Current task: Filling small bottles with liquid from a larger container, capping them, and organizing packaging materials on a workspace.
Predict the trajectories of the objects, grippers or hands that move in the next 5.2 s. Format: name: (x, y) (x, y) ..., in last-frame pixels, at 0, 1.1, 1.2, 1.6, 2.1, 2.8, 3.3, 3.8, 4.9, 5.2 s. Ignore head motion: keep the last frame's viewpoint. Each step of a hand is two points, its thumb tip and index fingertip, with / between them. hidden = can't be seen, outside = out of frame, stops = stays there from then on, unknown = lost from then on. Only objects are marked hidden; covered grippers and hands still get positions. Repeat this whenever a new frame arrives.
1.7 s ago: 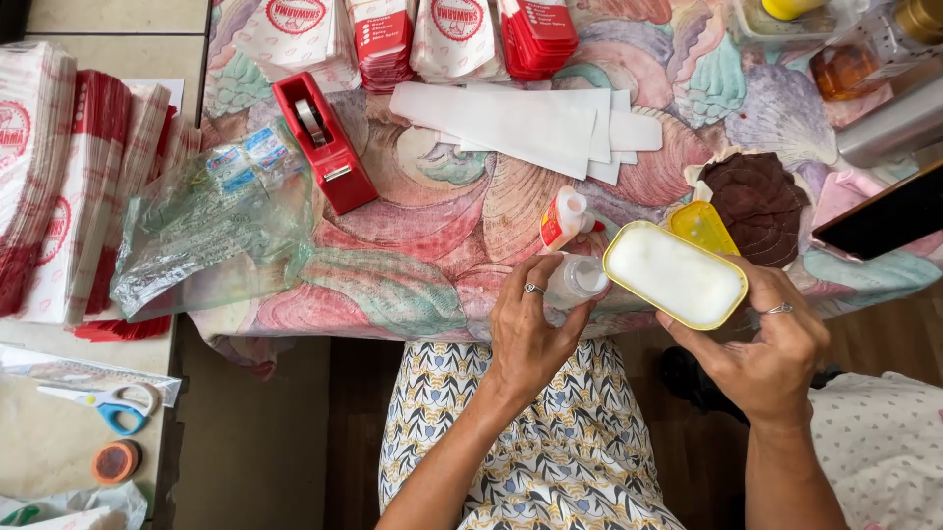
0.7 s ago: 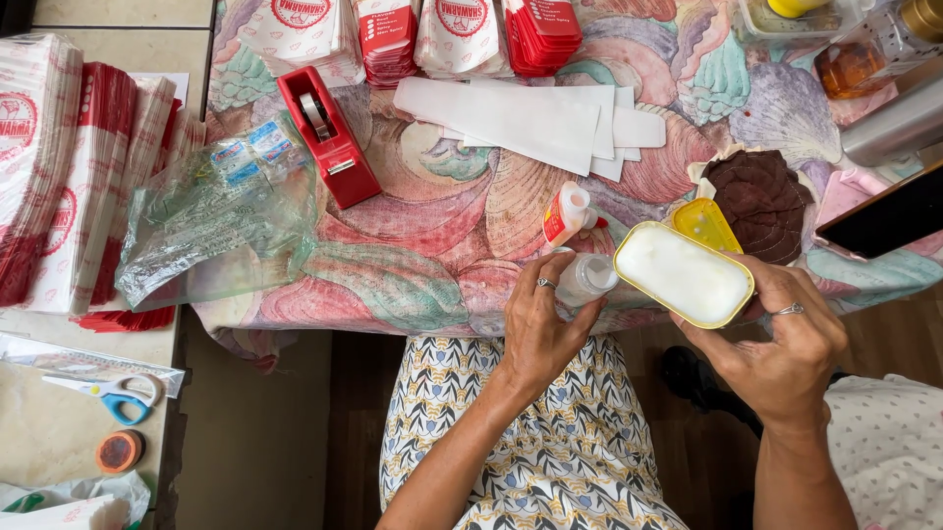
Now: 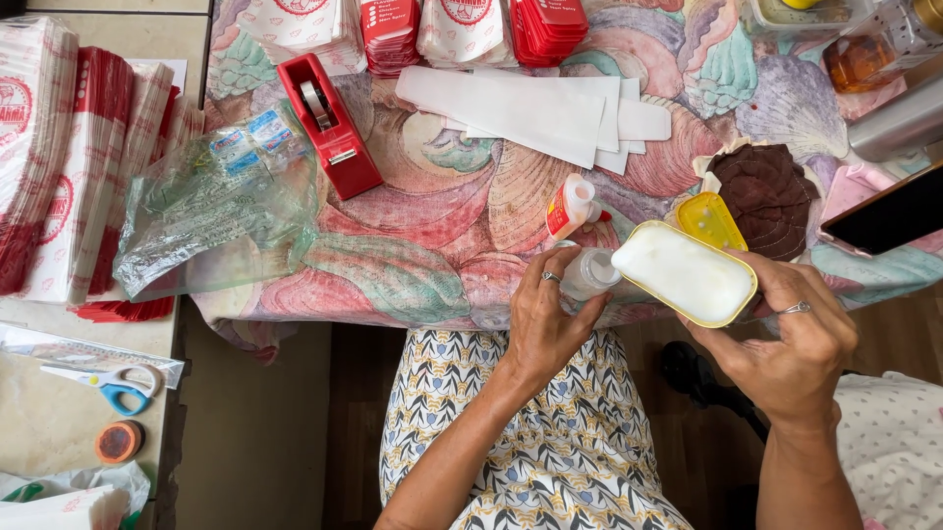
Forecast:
right hand: (683, 297)/(736, 257) (686, 295)/(737, 257) (686, 295)/(738, 257) (688, 295)/(743, 257) (689, 295)/(745, 257) (694, 291)/(745, 255) (703, 291)/(750, 256) stops

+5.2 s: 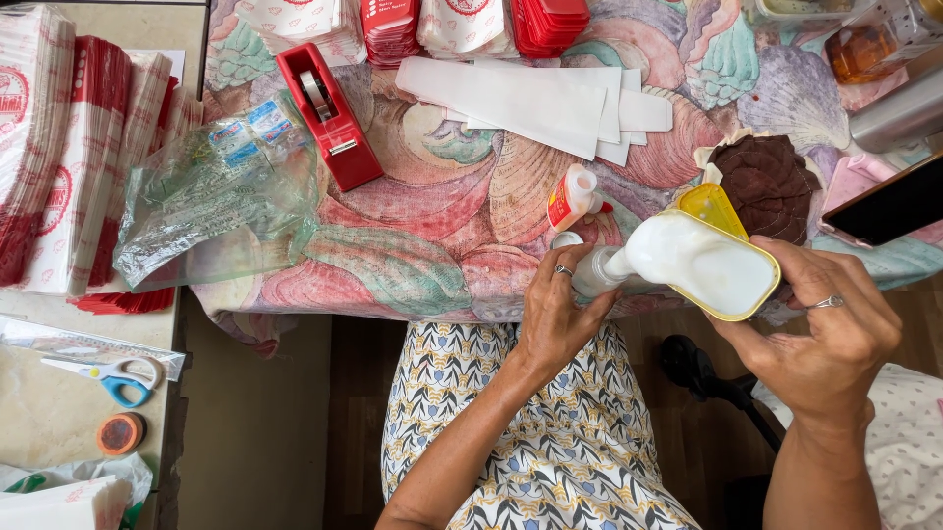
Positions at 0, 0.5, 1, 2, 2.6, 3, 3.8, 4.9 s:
yellow-rimmed rectangular tin: (707, 265) (709, 266) (710, 266) (721, 268) (744, 262) (758, 260) (770, 251) (769, 249)
small clear plastic bottle: (598, 271) (601, 272) (603, 271) (607, 270) (625, 265) (635, 261) (640, 252) (640, 252)
left hand: (613, 289)/(590, 245) (616, 291)/(592, 248) (617, 292)/(594, 247) (621, 289)/(595, 247) (636, 286)/(614, 241) (645, 279)/(619, 244) (653, 274)/(629, 230) (651, 274)/(627, 235)
right hand: (706, 282)/(760, 244) (706, 286)/(765, 244) (710, 287)/(766, 248) (718, 286)/(779, 246) (742, 275)/(803, 239) (754, 269)/(817, 237) (763, 266)/(829, 233) (758, 269)/(825, 232)

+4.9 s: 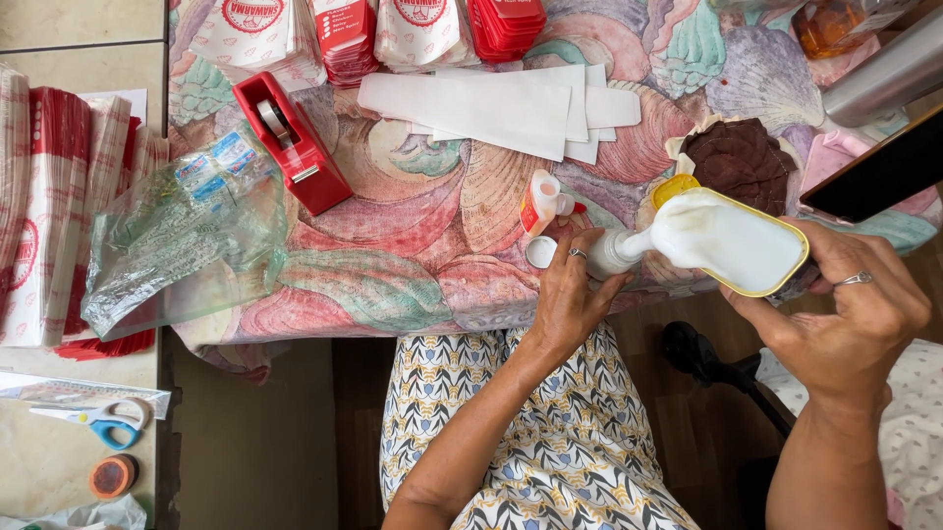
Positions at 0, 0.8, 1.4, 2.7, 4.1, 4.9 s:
small clear plastic bottle: (613, 252) (612, 255) (643, 265) stops
left hand: (627, 273)/(599, 235) (624, 279)/(588, 226) (613, 279)/(579, 233) (611, 281)/(573, 237) (539, 239)/(527, 202) (548, 242)/(526, 201)

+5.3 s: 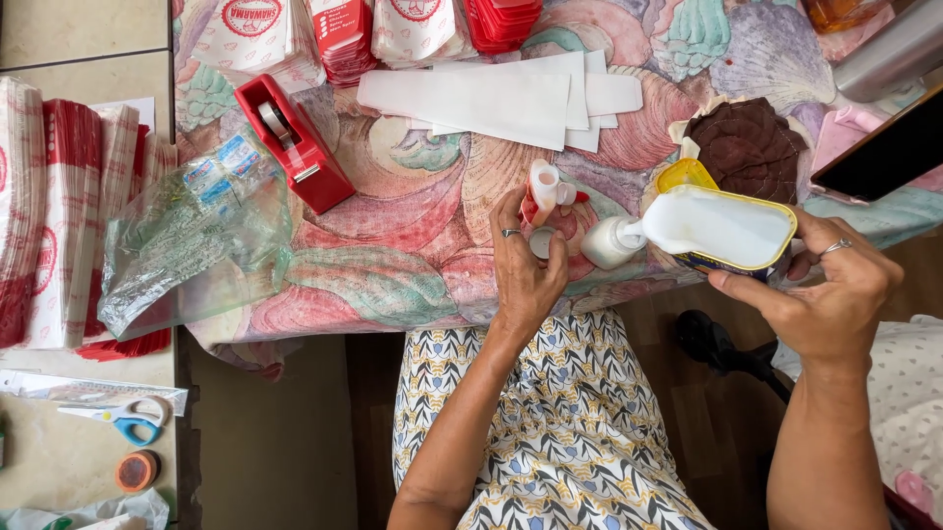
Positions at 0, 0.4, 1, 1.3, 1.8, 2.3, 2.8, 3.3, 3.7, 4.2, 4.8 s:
yellow-rimmed rectangular tin: (723, 230) (729, 231) (745, 225) (748, 224) (748, 224) (754, 227) (755, 226) (762, 226) (755, 225) (749, 225) (744, 224)
small red-labelled glue bottle: (541, 193) (541, 193) (538, 192) (539, 192) (579, 234) (600, 250) stops
left hand: (551, 232)/(524, 189) (553, 233)/(523, 189) (566, 222)/(517, 169) (553, 211)/(527, 163) (600, 262)/(566, 205) (614, 276)/(585, 224) (613, 274)/(579, 222) stops
right hand: (710, 272)/(777, 223) (717, 271)/(782, 219) (729, 268)/(802, 224) (733, 263)/(808, 206) (734, 259)/(806, 203) (738, 263)/(814, 204) (742, 262)/(817, 205) (746, 261)/(816, 202) (738, 259)/(817, 190) (735, 261)/(806, 195) (730, 260)/(801, 201)

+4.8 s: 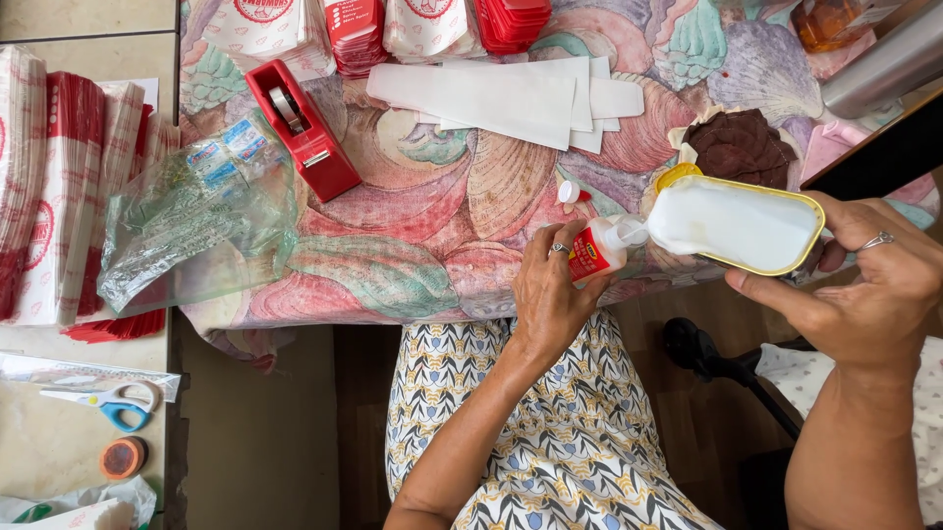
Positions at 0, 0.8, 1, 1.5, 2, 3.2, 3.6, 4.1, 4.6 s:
yellow-rimmed rectangular tin: (740, 225) (741, 226) (741, 226) (742, 225) (744, 225) (736, 225) (728, 226) (720, 224) (717, 223)
small red-labelled glue bottle: (597, 249) (597, 249) (599, 250) (599, 250) (600, 251) (589, 254) (583, 255) (579, 255) (575, 257)
left hand: (611, 273)/(579, 220) (611, 274)/(579, 222) (613, 274)/(580, 222) (615, 274)/(582, 223) (614, 276)/(585, 221) (611, 279)/(575, 226) (608, 280)/(571, 229) (605, 282)/(564, 229) (602, 282)/(561, 230)
right hand: (726, 259)/(794, 204) (729, 262)/(794, 203) (731, 260)/(796, 202) (729, 261)/(798, 201) (733, 259)/(798, 199) (725, 261)/(789, 203) (720, 262)/(781, 199) (713, 262)/(772, 200) (709, 263)/(768, 198)

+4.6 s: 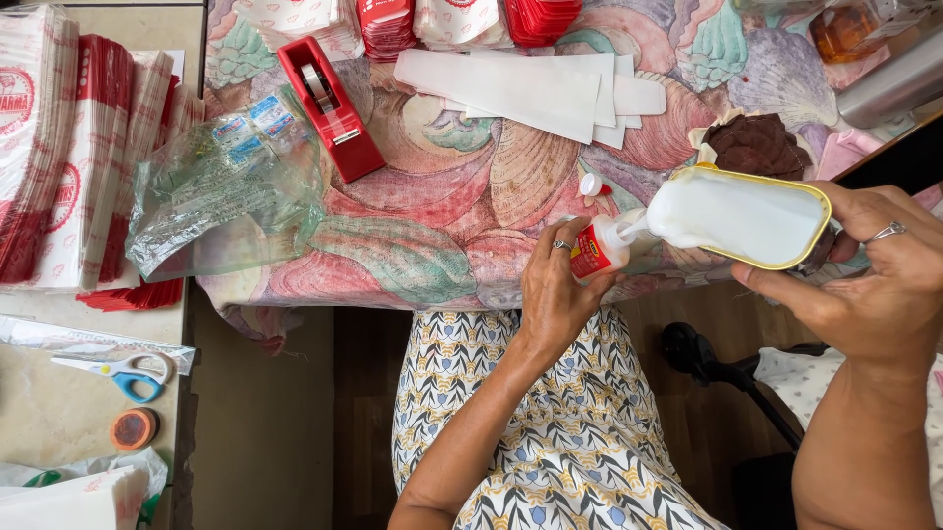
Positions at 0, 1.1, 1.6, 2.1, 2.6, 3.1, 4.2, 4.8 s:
yellow-rimmed rectangular tin: (746, 216) (742, 218) (741, 219) (739, 217) (730, 216) (728, 214) (703, 206) (680, 199)
small red-labelled glue bottle: (597, 247) (595, 250) (594, 249) (593, 249) (587, 248) (585, 249) (565, 243) (551, 240)
left hand: (623, 274)/(585, 220) (620, 275)/(584, 221) (621, 276)/(584, 221) (620, 276)/(582, 221) (614, 273)/(577, 220) (611, 274)/(574, 222) (588, 264)/(552, 217) (576, 257)/(538, 214)
right hand: (735, 255)/(799, 192) (733, 255)/(796, 192) (733, 254)/(798, 188) (731, 253)/(796, 187) (724, 254)/(781, 193) (721, 248)/(773, 191) (691, 237)/(746, 172) (673, 234)/(722, 161)

